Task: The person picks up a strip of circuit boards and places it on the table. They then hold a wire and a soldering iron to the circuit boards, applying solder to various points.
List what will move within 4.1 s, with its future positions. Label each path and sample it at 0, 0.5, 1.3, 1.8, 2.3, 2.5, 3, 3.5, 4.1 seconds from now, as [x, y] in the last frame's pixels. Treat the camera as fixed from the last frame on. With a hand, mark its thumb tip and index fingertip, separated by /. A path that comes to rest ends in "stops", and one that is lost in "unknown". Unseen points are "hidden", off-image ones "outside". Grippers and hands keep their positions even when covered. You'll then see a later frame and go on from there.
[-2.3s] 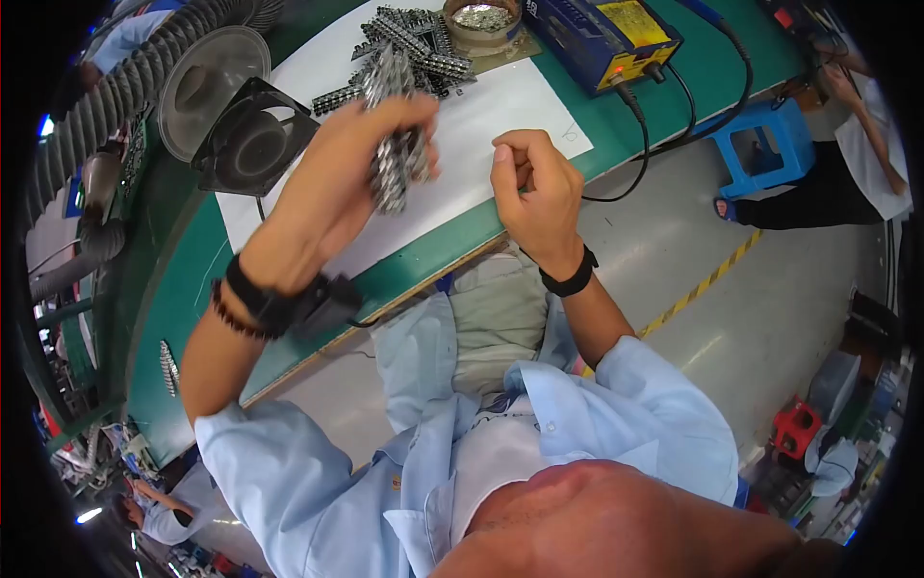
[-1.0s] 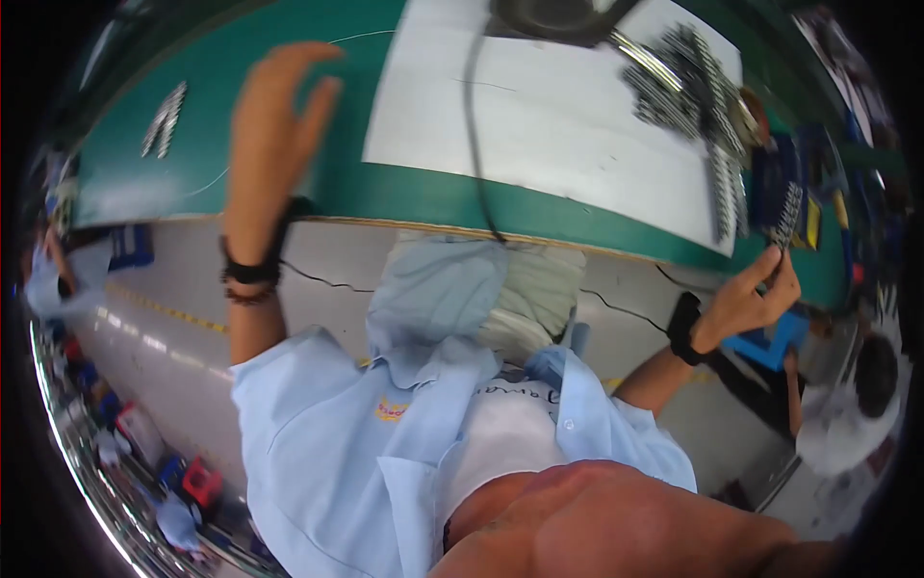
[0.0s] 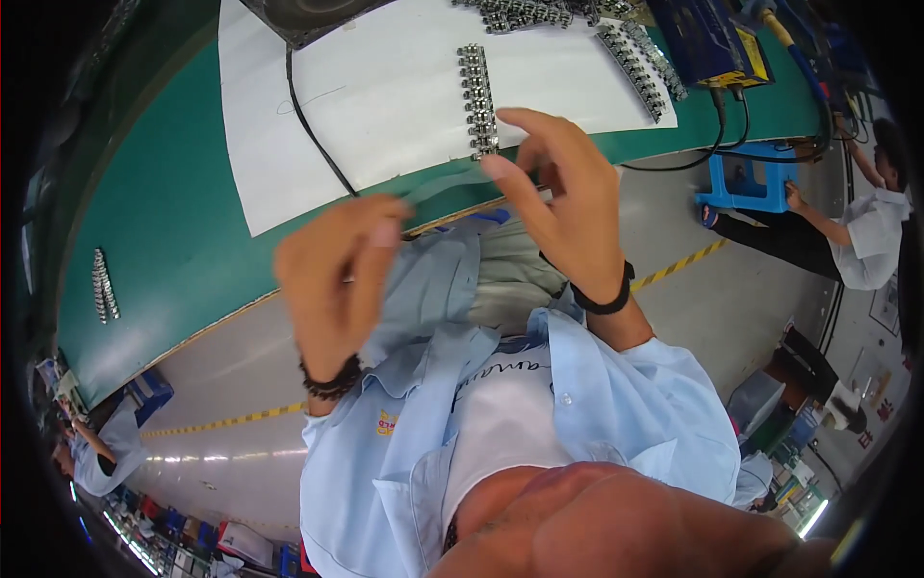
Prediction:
circuit board strip with metal connectors: [478, 100] [478, 100] [478, 100] [446, 123] [436, 128] stops
thin silver solder wire: [419, 197] [484, 213] [426, 194] [336, 179] [351, 184] [364, 183] [361, 182] [362, 185] [372, 194]
soldering iron with blue and tan handle: [777, 29] [777, 29] [777, 29] [777, 29] [777, 29] [777, 29] [789, 42] [711, 132] [588, 117]
left hand: [381, 221]/[389, 213] [480, 229]/[476, 228] [427, 219]/[405, 225] [326, 191]/[319, 207] [340, 186]/[337, 197] [351, 193]/[345, 202] [360, 187]/[350, 201] [364, 184]/[350, 203] [371, 198]/[355, 219]
right hand: [496, 165]/[509, 129] [507, 220]/[492, 202] [605, 114]/[593, 87] [442, 194]/[451, 98] [714, 130]/[716, 105] [806, 125]/[794, 104] [811, 72]/[801, 50] [718, 172]/[740, 159] [619, 121]/[615, 103]

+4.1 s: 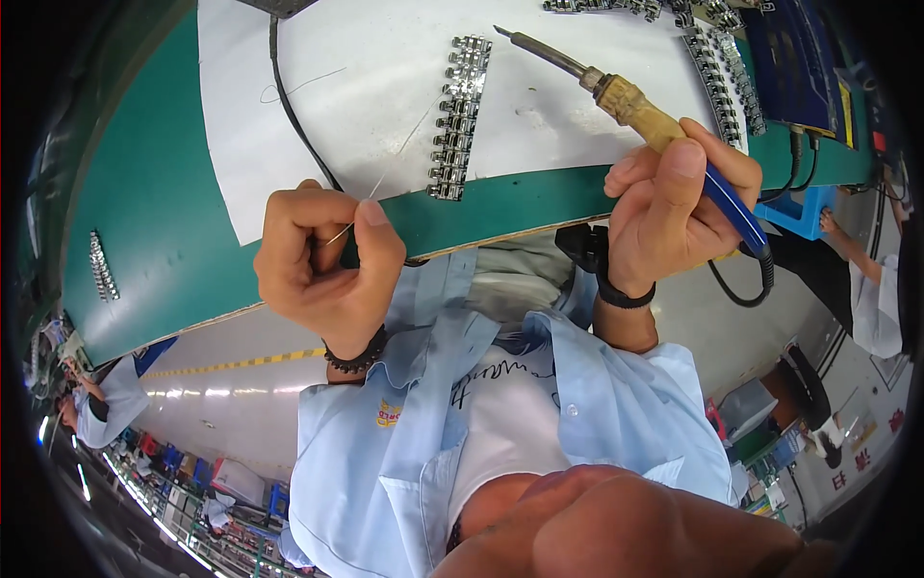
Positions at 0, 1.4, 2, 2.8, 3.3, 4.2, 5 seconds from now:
thin silver solder wire: [372, 195] [373, 185] [374, 188] [377, 188] [375, 190] [381, 178] [380, 187]
soldering iron with blue and tan handle: [644, 118] [633, 114] [620, 114] [586, 116] [614, 110] [611, 89] [609, 102]
right hand: [696, 155]/[690, 124] [658, 189]/[669, 113] [663, 158]/[665, 93] [620, 167]/[637, 102] [679, 169]/[674, 94] [685, 122]/[658, 72] [674, 133]/[652, 79]

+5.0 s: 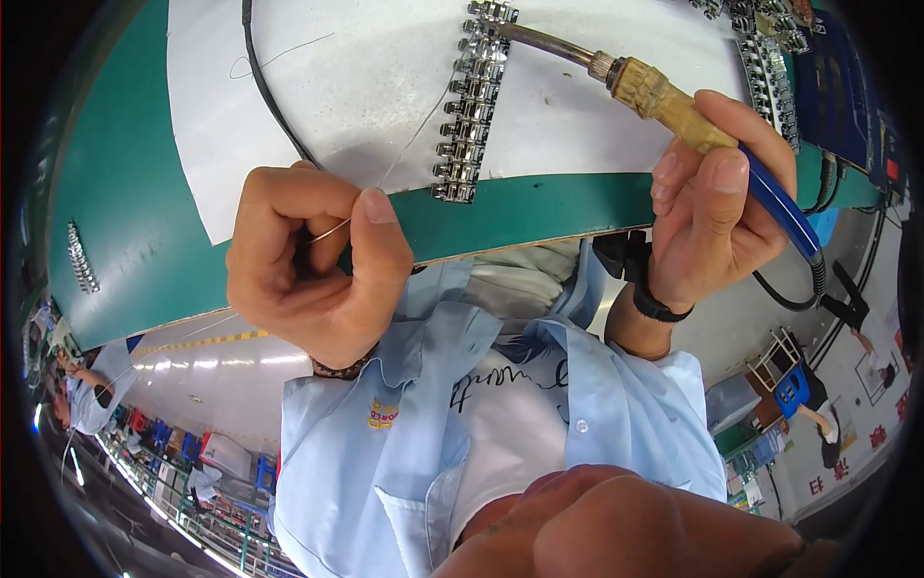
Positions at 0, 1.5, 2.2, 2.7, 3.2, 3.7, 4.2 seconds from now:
thin silver solder wire: [383, 184] [382, 175] [387, 163] [384, 168] [357, 137] [379, 147] [383, 151]
soldering iron with blue and tan handle: [676, 111] [677, 101] [695, 105] [698, 109] [720, 62] [692, 93] [670, 109]
left hand: [374, 183]/[348, 217] [378, 176]/[351, 211] [379, 171]/[355, 199] [380, 175]/[353, 203] [354, 142]/[331, 178] [372, 155]/[352, 183] [376, 160]/[356, 188]
right hand: [739, 159]/[713, 88] [731, 132]/[706, 73] [740, 142]/[716, 76] [759, 149]/[730, 77] [748, 108]/[711, 42] [761, 141]/[726, 54] [741, 157]/[707, 74]

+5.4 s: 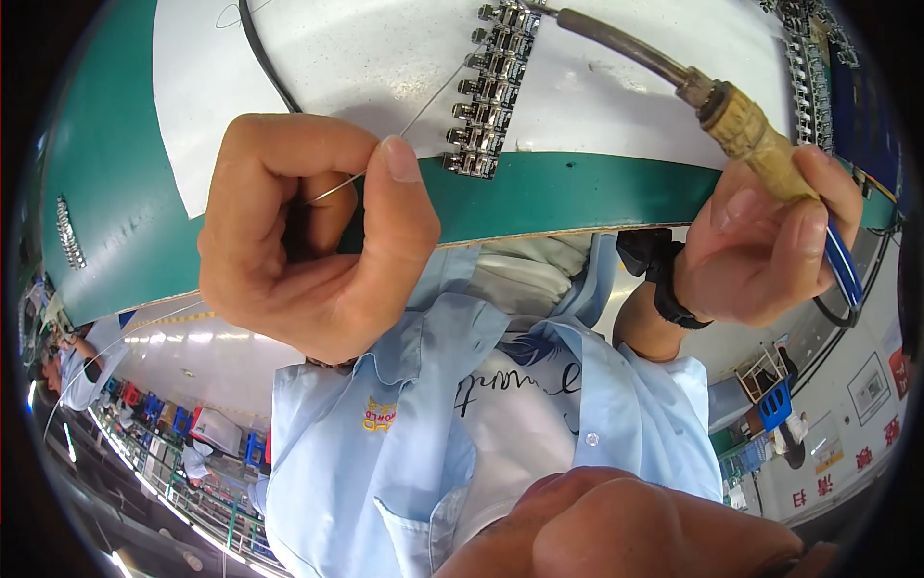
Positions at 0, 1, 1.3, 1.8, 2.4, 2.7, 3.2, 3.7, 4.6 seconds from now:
thin silver solder wire: [403, 131] [407, 125] [412, 117] [405, 122] [379, 115] [294, 147] [305, 160] [403, 149] [423, 153]
soldering iron with blue and tan handle: [761, 149] [740, 140] [725, 131] [750, 142] [730, 124] [715, 122] [707, 122] [738, 147] [715, 168]
left hand: [401, 136]/[363, 172] [408, 130]/[372, 153] [404, 129]/[376, 149] [401, 127]/[370, 149] [370, 130]/[343, 157] [285, 140]/[254, 155] [305, 164]/[262, 182] [403, 152]/[371, 171] [426, 163]/[386, 177]
right hand: [822, 209]/[806, 120] [800, 221]/[790, 132] [782, 196]/[770, 110] [820, 215]/[801, 119] [803, 177]/[777, 96] [778, 169]/[760, 100] [779, 182]/[770, 105] [804, 213]/[793, 130] [781, 232]/[774, 156]

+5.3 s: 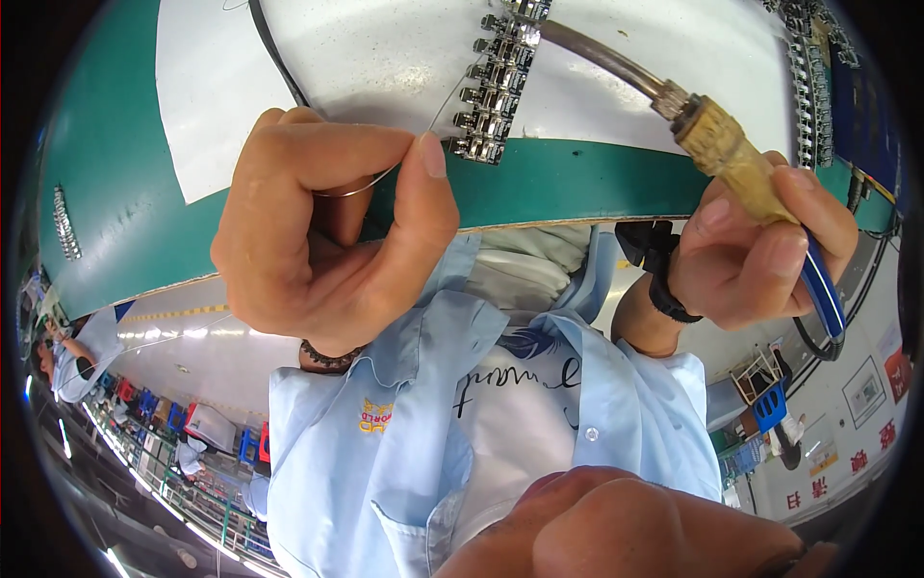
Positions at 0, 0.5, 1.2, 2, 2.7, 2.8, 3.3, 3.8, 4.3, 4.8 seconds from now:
circuit board strip with metal connectors: [505, 56] [505, 56] [505, 56] [505, 56] [505, 56] [505, 56] [505, 56] [506, 34] [515, 32] [515, 32]
thin silver solder wire: [432, 127] [433, 124] [438, 117] [442, 119] [447, 112] [448, 109] [380, 156] [368, 116] [561, 215] [485, 167]
soldering iron with blue and tan handle: [739, 168] [727, 157] [755, 182] [707, 175] [719, 174] [710, 169] [718, 164] [747, 157] [725, 98] [674, 83]
left hand: [434, 134]/[396, 154] [434, 131]/[397, 149] [434, 124]/[402, 141] [439, 126]/[403, 143] [434, 123]/[409, 133] [434, 120]/[409, 130] [427, 124]/[398, 123] [443, 112]/[394, 79] [506, 212]/[488, 194] [420, 179]/[393, 168]
right hand: [791, 241]/[794, 161] [788, 229]/[783, 146] [809, 265]/[804, 178] [765, 272]/[754, 181] [781, 255]/[780, 176] [778, 246]/[770, 168] [780, 236]/[772, 162] [803, 237]/[802, 155] [660, 220]/[680, 142] [605, 180]/[632, 163]

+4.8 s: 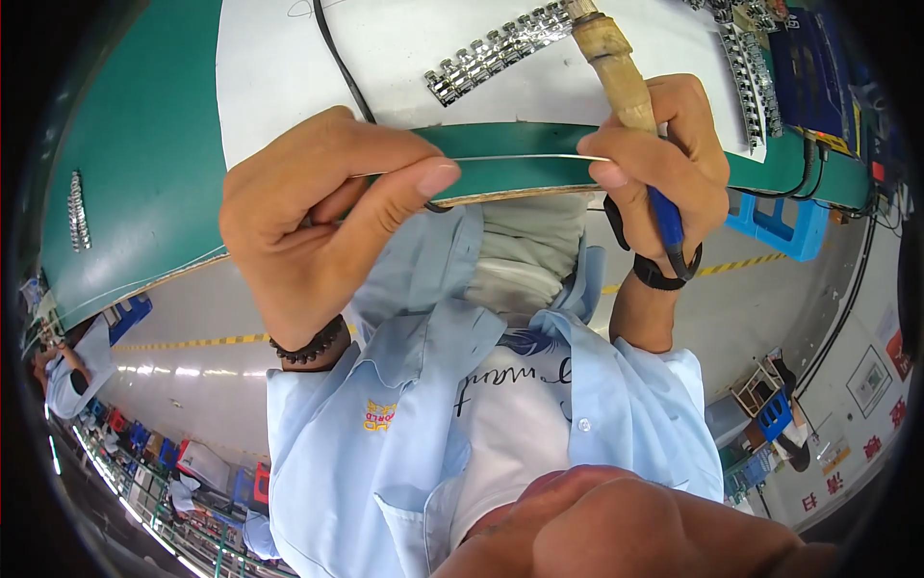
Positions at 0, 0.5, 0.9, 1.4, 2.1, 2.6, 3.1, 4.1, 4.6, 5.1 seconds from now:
thin silver solder wire: [476, 159] [350, 141] [425, 140] [344, 171] [362, 176] [367, 162] [358, 165] [339, 171] [346, 162] [347, 163]
soldering iron with blue and tan handle: [622, 82] [677, 101] [710, 140] [689, 172] [648, 184] [640, 175] [676, 179] [685, 153] [673, 148] [662, 142]
left hand: [425, 166]/[404, 157] [348, 146]/[324, 168] [412, 133]/[389, 146] [343, 161]/[314, 204] [371, 163]/[324, 209] [376, 152]/[328, 198] unknown
right hand: [577, 171]/[595, 151] [634, 201]/[648, 126] [640, 271]/[684, 183] [685, 282]/[708, 200] [699, 288]/[675, 207] [680, 289]/[661, 199] [731, 248]/[719, 186] [749, 202]/[723, 151] [738, 196]/[714, 141] [723, 192]/[703, 136]

